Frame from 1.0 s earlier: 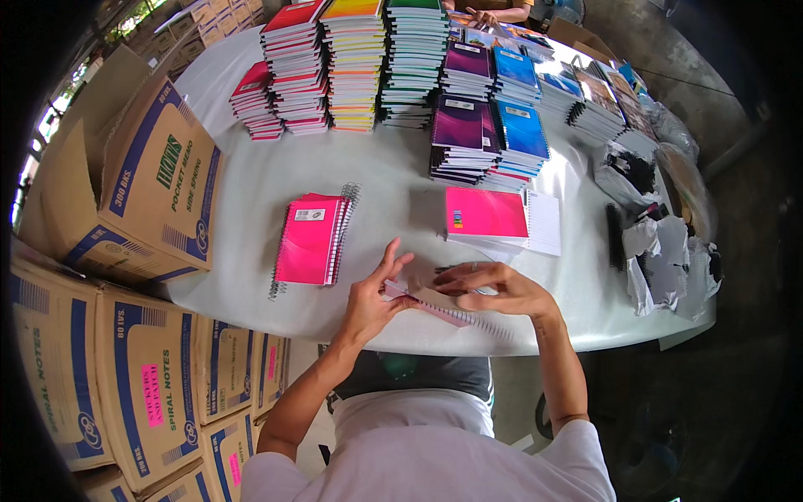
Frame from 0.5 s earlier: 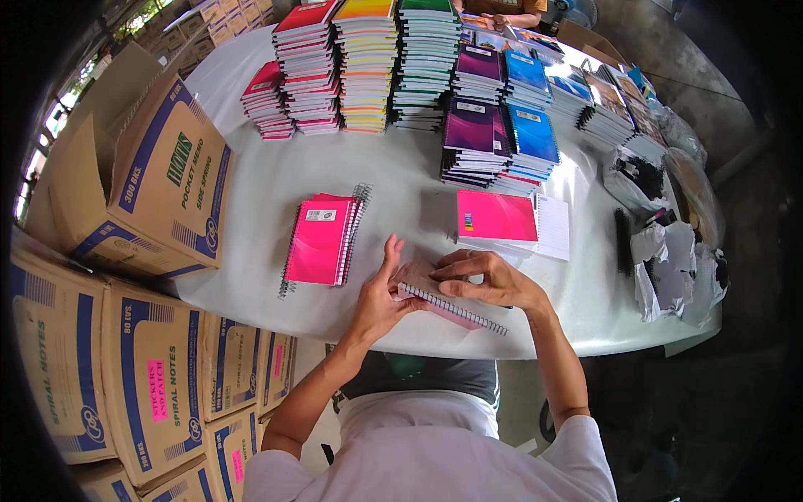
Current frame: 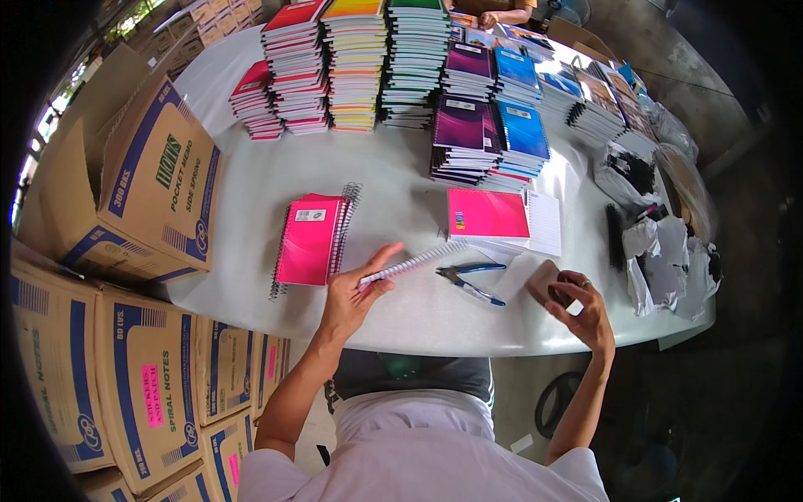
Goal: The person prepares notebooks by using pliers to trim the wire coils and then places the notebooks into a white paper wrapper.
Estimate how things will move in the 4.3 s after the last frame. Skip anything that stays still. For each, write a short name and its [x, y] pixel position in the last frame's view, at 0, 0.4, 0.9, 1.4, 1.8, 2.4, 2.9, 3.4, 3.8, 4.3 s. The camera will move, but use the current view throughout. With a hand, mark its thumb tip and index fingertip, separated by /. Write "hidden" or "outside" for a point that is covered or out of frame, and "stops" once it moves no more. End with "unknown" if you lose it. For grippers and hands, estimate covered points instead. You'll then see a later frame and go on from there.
pink spiral notebook: [399, 267] [400, 260] [400, 260] [389, 248] [329, 231] [312, 238] stops
blue-handled pliers: [467, 279] [462, 278] [427, 311] [432, 309] [457, 277] [459, 280] stops
left hand: [400, 289]/[396, 245] [407, 294]/[401, 254] [396, 296]/[404, 251] [397, 279]/[402, 235] [353, 279]/[330, 215] [303, 215]/[277, 192] [371, 252]/[357, 197] [396, 270]/[395, 219] [406, 269]/[408, 218] [412, 273]/[412, 223]
right hand: [545, 307]/[552, 282] [466, 294]/[463, 267] [432, 325]/[422, 302] [441, 308]/[421, 296] [449, 283]/[450, 254] [389, 263]/[374, 224] [472, 246]/[451, 226] stops

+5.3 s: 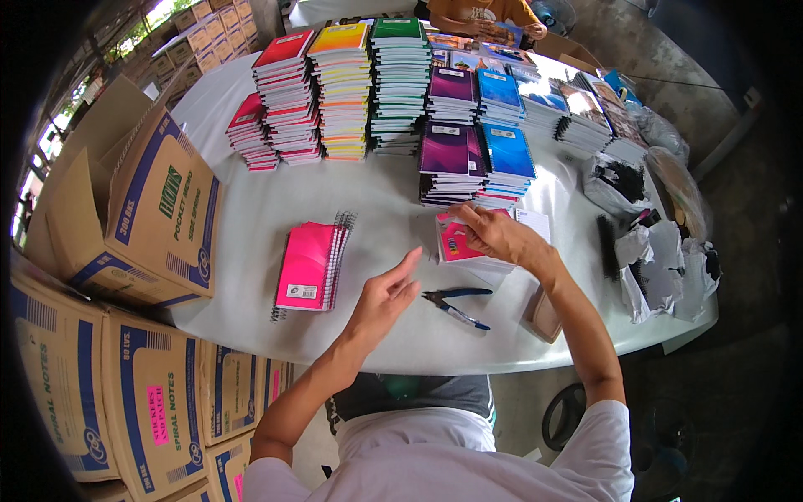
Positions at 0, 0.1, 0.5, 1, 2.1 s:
pink unbound notebook: [472, 238] [482, 234] [484, 230] [463, 263] [430, 319]
left hand: [419, 279]/[417, 249] [425, 248]/[436, 239] [453, 237]/[429, 189] [425, 239]/[439, 227] [415, 325]/[427, 288]
right hand: [470, 245]/[453, 218] [477, 240]/[465, 211] [472, 240]/[468, 211] [442, 314]/[437, 279] [556, 237]/[562, 223]

